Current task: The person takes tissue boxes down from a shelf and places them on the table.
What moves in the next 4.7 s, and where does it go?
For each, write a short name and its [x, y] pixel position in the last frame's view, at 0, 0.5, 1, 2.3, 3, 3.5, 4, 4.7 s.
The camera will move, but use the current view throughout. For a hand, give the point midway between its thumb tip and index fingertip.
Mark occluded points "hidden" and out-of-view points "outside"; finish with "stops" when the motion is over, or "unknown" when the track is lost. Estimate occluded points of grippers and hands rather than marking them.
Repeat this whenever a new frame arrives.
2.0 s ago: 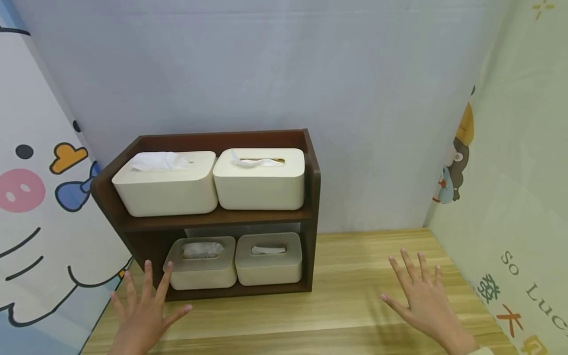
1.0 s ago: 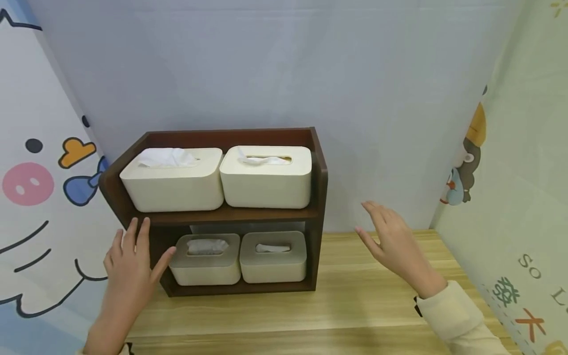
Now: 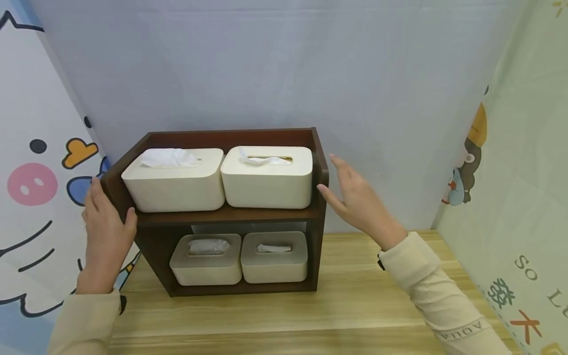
brown wooden shelf: [223, 214] [223, 214] [223, 214] [239, 214] [256, 212] stops
left hand: [120, 192] [116, 190] [118, 192] [133, 190] [152, 188] [154, 189] [153, 182] [167, 157]
right hand: [319, 172] [313, 172] [313, 171] [329, 171] [346, 170] [346, 170] [345, 170] [339, 158]

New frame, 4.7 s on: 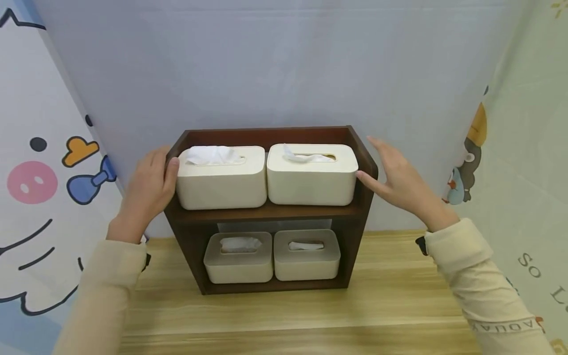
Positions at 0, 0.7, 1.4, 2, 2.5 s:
right hand: [353, 158] [320, 151] [313, 161] stops

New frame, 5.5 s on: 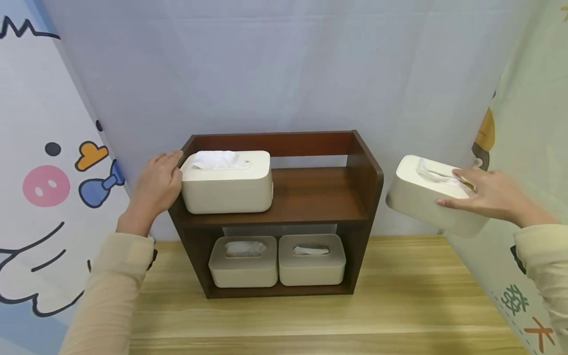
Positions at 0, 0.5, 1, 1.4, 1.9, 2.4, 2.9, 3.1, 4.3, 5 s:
cream tissue box with thin tissue: [439, 195] [422, 235] [412, 262] [408, 271] [405, 275] [404, 274] [404, 269] stops
right hand: [435, 185] [416, 225] [404, 251] [400, 260] [398, 266] [399, 268] [410, 262] [413, 260] [405, 212] [377, 175]

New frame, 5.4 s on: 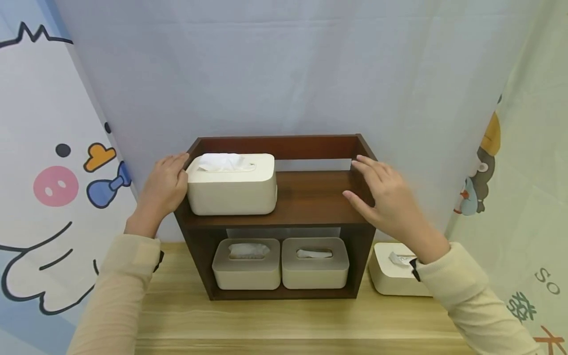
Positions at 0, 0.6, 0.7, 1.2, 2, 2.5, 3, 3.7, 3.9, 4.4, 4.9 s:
right hand: [342, 178] [286, 184] [278, 182] [261, 184] [260, 186] [252, 182] [250, 185] [251, 182] [251, 182] [253, 184] [257, 184]

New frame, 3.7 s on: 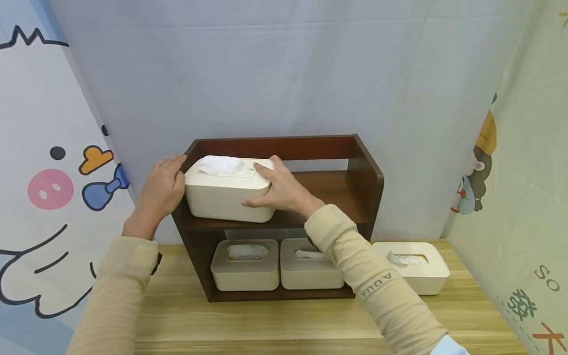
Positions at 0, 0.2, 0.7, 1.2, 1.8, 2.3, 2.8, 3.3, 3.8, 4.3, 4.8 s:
cream tissue box with wide tissue: [230, 188] [230, 189] [232, 190] [236, 191] [248, 190] [266, 201] [295, 223] [328, 257] [353, 293] [376, 313] [390, 317]
right hand: [248, 183] [249, 183] [250, 184] [255, 184] [267, 186] [287, 197] [315, 221] [345, 256] [368, 289] [386, 304] [397, 312]

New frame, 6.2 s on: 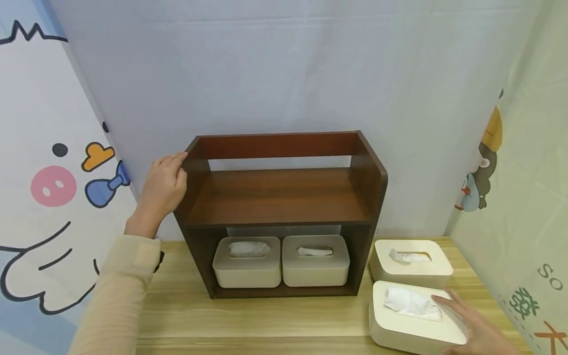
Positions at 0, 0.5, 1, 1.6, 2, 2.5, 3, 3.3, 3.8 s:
right hand: [425, 315] [433, 309] [435, 309] [431, 302] [411, 288] [371, 283] [332, 277] [317, 266] [312, 255]

